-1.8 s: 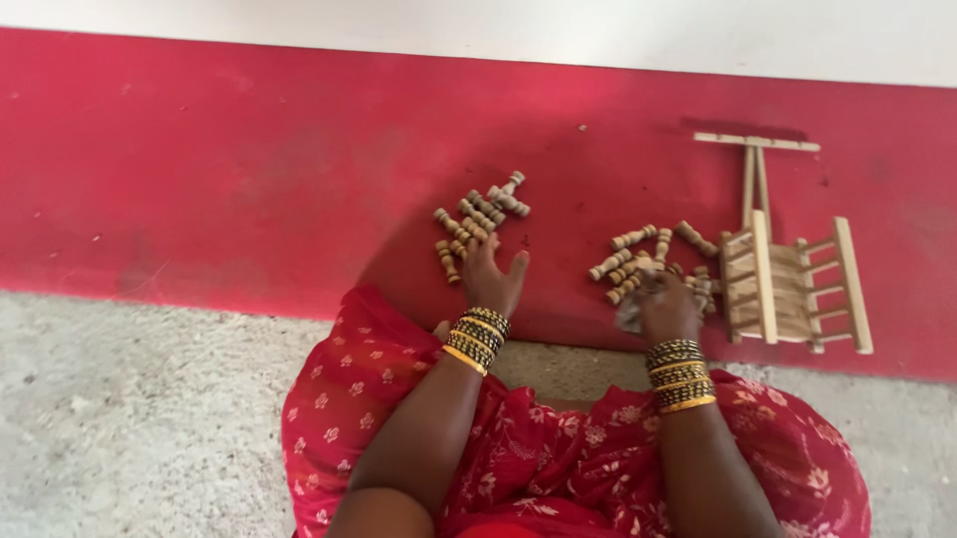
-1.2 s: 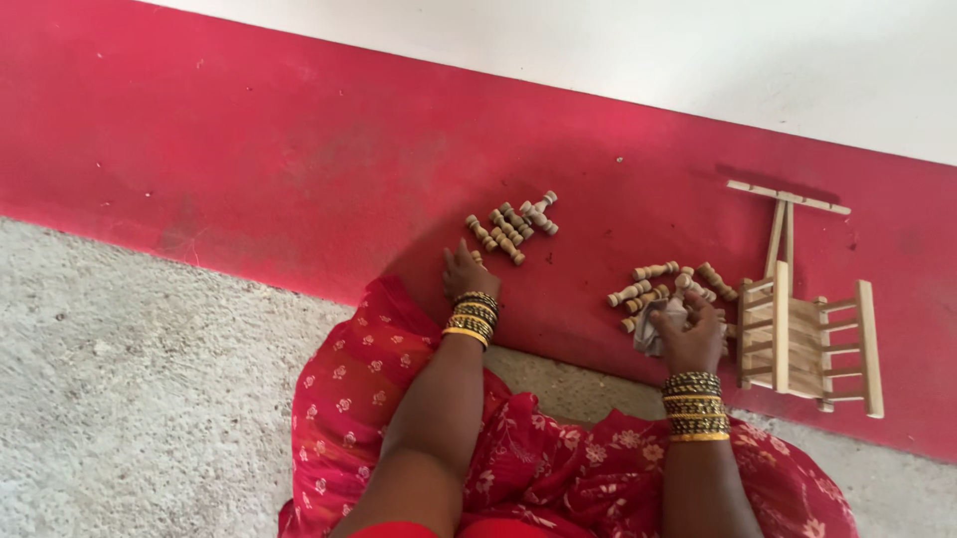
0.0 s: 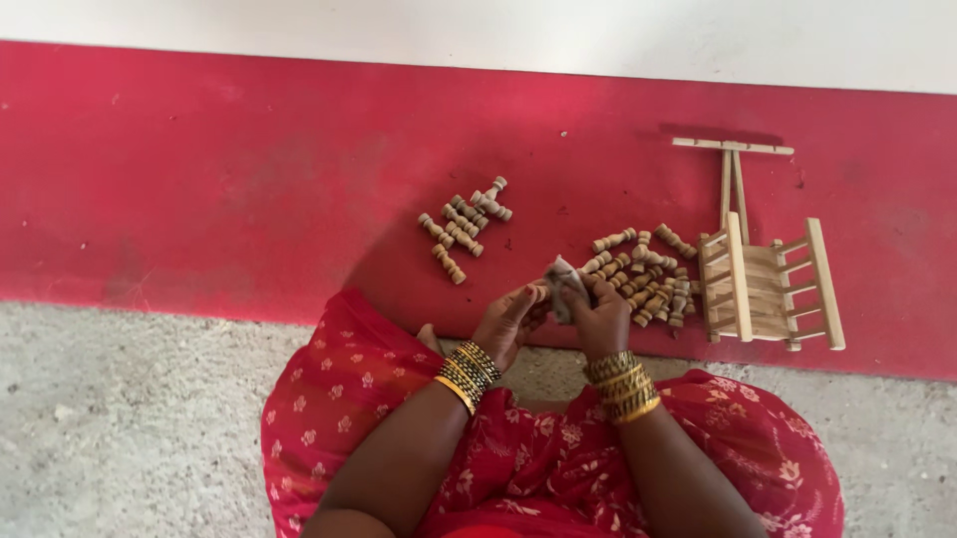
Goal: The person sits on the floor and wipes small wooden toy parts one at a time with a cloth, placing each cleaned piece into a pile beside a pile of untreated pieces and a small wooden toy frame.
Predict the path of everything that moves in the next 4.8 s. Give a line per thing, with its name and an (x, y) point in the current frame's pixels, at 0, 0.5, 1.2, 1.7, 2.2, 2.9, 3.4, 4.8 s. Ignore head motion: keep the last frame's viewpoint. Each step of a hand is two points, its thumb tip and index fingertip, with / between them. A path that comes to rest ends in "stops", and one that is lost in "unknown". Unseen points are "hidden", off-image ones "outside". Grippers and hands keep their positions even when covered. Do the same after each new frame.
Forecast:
small grey-white cloth: (564, 287) (556, 287) (556, 291) (565, 280) (562, 304) (569, 284) (604, 282) (653, 261)
turned wooden spindle: (540, 293) (539, 288) (551, 284) (554, 286) (556, 287) (551, 285) (511, 269) hidden
turned wooden spindle: (449, 263) (449, 263) (449, 263) (449, 263) (449, 263) (449, 263) (449, 263) (476, 254)
left hand: (525, 290)/(548, 288) (530, 281)/(550, 281) (574, 323)/(532, 245) (582, 335)/(547, 250) (581, 335)/(544, 252) (574, 313)/(546, 250) (521, 300)/(512, 259) (508, 256)/(482, 257)
right hand: (562, 290)/(562, 281) (565, 284)/(570, 281) (570, 295)/(568, 282) (578, 289)/(573, 277) (566, 305)/(566, 294) (573, 286)/(563, 287) (606, 284)/(612, 269) (661, 259)/(658, 246)

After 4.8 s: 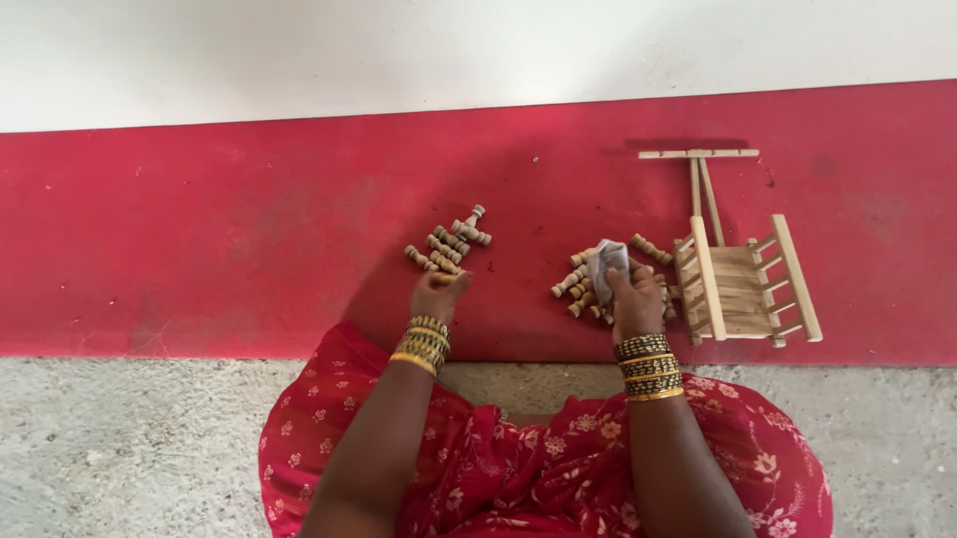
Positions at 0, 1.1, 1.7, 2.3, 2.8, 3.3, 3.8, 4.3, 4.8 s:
small grey-white cloth: (607, 269) (529, 278) (536, 281) (538, 278) (520, 301) (545, 278) (543, 302) (657, 252) (637, 252)
turned wooden spindle: (446, 278) (518, 290) (519, 295) (532, 301) (522, 279) (536, 301) (510, 278) (592, 286) hidden
left hand: (475, 277)/(455, 280) (522, 292)/(532, 271) (518, 295)/(537, 275) (540, 327)/(502, 246) (548, 320)/(499, 241) (560, 332)/(514, 248) (526, 292)/(508, 258) (608, 301)/(581, 262) (467, 276)/(415, 236)
right hand: (612, 266)/(611, 255) (542, 274)/(542, 273) (545, 280)/(541, 282) (544, 291)/(540, 281) (532, 308)/(526, 296) (559, 281)/(556, 269) (549, 292)/(543, 287) (661, 252)/(664, 243) (641, 252)/(643, 244)

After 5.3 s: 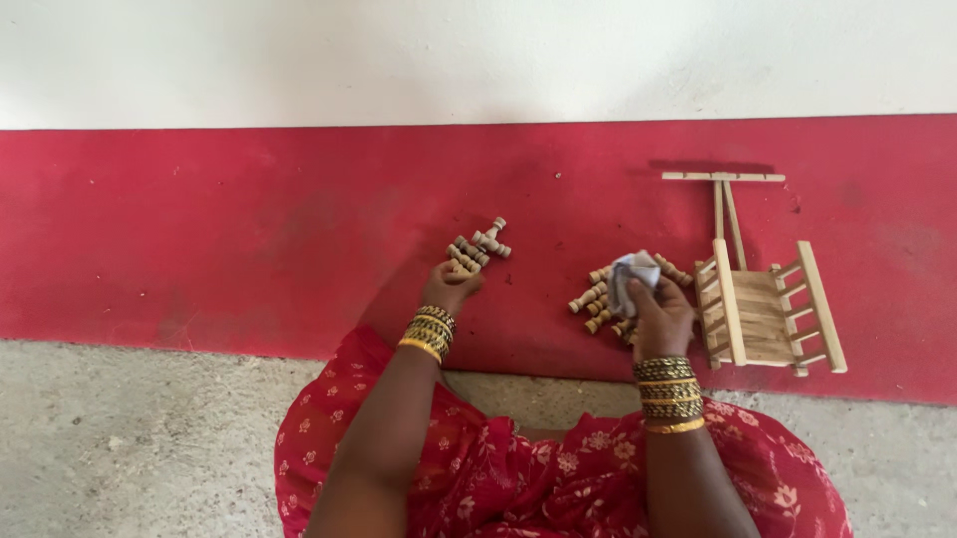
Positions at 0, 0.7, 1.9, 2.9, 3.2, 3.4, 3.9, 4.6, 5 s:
small grey-white cloth: (631, 281) (541, 313) (547, 315) (567, 309) (535, 350) (532, 360) (533, 367) (539, 365) (543, 348)
turned wooden spindle: (456, 275) (529, 302) (539, 303) (555, 319) (530, 292) (548, 300) hidden hidden hidden
turned wooden spindle: (465, 273) (465, 273) (465, 273) (465, 273) (465, 273) (465, 273) (468, 275) (473, 278) (476, 295)
left hand: (486, 278)/(466, 263) (532, 325)/(534, 286) (563, 329)/(516, 268) (560, 345)/(549, 281) (532, 312)/(516, 268) (560, 324)/(539, 270) (525, 279)/(495, 236) (478, 291)/(470, 256) (502, 305)/(474, 274)
right hand: (634, 279)/(635, 271) (554, 310)/(551, 307) (545, 321)/(546, 312) (580, 299)/(557, 299) (534, 328)/(519, 342) (527, 363)/(532, 363) (532, 360)/(537, 367) (540, 357)/(548, 358) (544, 347)/(545, 335)

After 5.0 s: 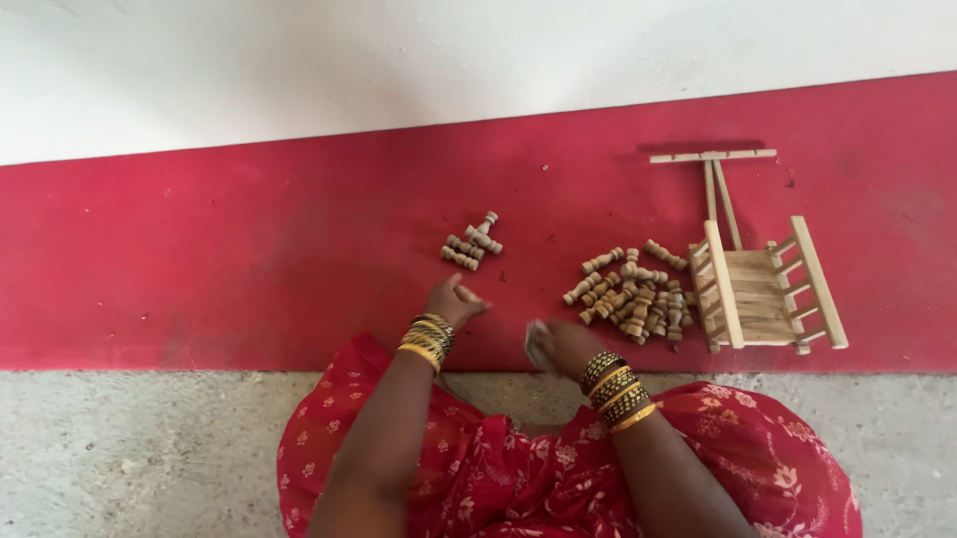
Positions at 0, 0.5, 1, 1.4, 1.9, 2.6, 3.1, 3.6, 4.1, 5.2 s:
small grey-white cloth: (537, 345) (539, 311) (544, 300) (527, 311) (540, 313) (544, 301) (548, 305) (541, 329) (535, 351) (538, 310)
turned wooden spindle: (468, 296) (518, 322) (524, 311) (518, 322) (535, 315) (548, 324) (537, 323) (591, 292) (622, 322) (622, 322)
turned wooden spindle: (459, 259) (459, 259) (459, 259) (459, 259) (459, 259) (459, 259) (459, 259) (459, 259) (461, 260) (521, 324)
left hand: (493, 305)/(464, 275) (504, 311)/(525, 315) (507, 305)/(528, 300) (501, 301)/(523, 295) (547, 338)/(504, 270) (558, 355)/(513, 280) (536, 337)/(489, 278) (611, 312)/(588, 255) (496, 271)/(443, 236) (503, 308)/(521, 311)
right hand: (538, 344)/(539, 332) (546, 306)/(546, 307) (543, 302)/(548, 306) (530, 312)/(542, 305) (541, 315)/(536, 308) (546, 316)/(538, 299) (543, 312)/(542, 311) (534, 361)/(535, 350) (537, 358)/(542, 352) (539, 311)/(541, 307)

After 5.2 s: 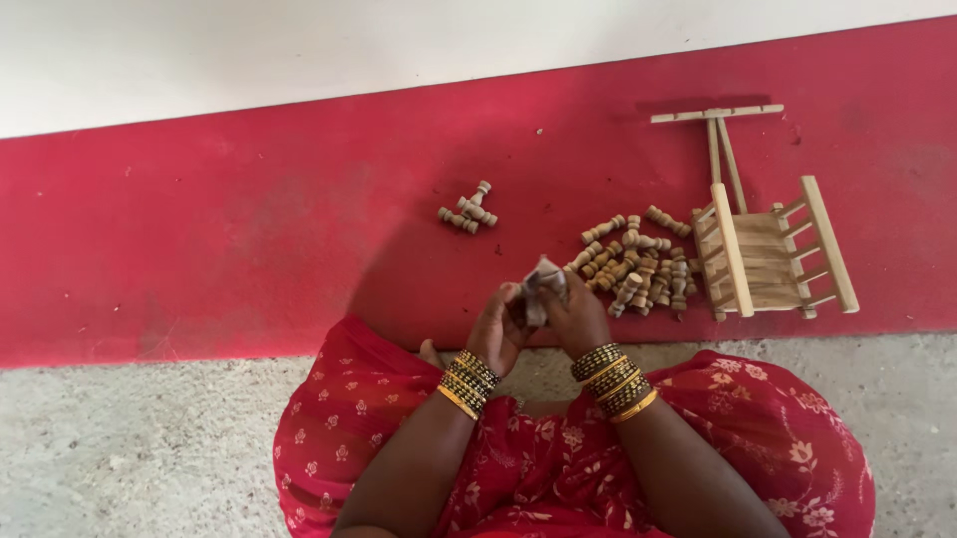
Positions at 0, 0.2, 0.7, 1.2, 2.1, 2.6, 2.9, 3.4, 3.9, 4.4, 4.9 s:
small grey-white cloth: (543, 287) (537, 284) (549, 276) (544, 289) (550, 278) (536, 321) (537, 322) (539, 323) (551, 289) (544, 276) (540, 278)
turned wooden spindle: (522, 300) (519, 296) (547, 304) (537, 288) (546, 298) (535, 276) (611, 261) hidden hidden hidden hidden
turned wooden spindle: (477, 212) (477, 212) (477, 212) (477, 212) (477, 212) (477, 212) (477, 212) (483, 213) (489, 263) (525, 290) (526, 296)
left hand: (506, 288)/(525, 289) (519, 290)/(530, 279) (551, 327)/(546, 268) (558, 327)/(502, 244) (560, 323)/(516, 251) (557, 304)/(522, 247) (622, 293)/(602, 219) (508, 219)/(457, 178) (496, 246)/(498, 255) (509, 285)/(530, 286) (517, 274)/(539, 277)
right hand: (544, 288)/(545, 284) (542, 285)/(537, 279) (550, 283)/(544, 277) (553, 290)/(543, 278) (547, 281)/(543, 269) (537, 314)/(536, 322) (535, 322)/(534, 305) (542, 326)/(546, 321) (549, 298)/(551, 288) (553, 277)/(554, 274) (545, 276)/(552, 273)

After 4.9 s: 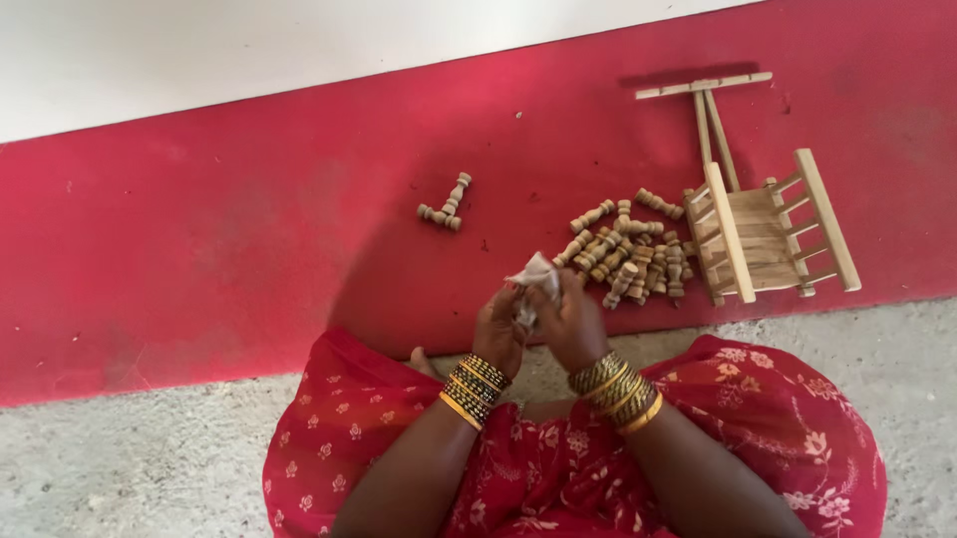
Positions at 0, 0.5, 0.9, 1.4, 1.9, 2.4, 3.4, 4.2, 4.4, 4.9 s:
small grey-white cloth: (535, 284) (550, 281) (527, 313) (549, 344) (532, 431) (534, 480) (558, 396) (547, 382) (541, 378) (591, 360)
turned wooden spindle: (519, 297) (521, 294) (505, 318) (489, 478) outside (461, 517) (522, 427) (773, 354) (773, 354) hidden
turned wooden spindle: (440, 217) (440, 217) (440, 217) (440, 217) (440, 217) (440, 217) (440, 217) (440, 217) (440, 218) (464, 236)
left hand: (510, 281)/(533, 280) (506, 289)/(519, 276) (503, 306)/(520, 294) (545, 446)/(486, 368) (525, 467)/(444, 403) outside/(480, 510) (536, 357)/(490, 308) (550, 221)/(486, 189) (493, 234)/(440, 199) (499, 246)/(467, 228)
right hand: (541, 283)/(547, 277) (546, 280)/(549, 277) (528, 318)/(533, 301) (562, 356)/(558, 327) (534, 449)/(528, 420) (536, 490)/(534, 473) (549, 402)/(546, 402) (548, 389)/(545, 381) (541, 388)/(536, 378) (592, 380)/(598, 363)

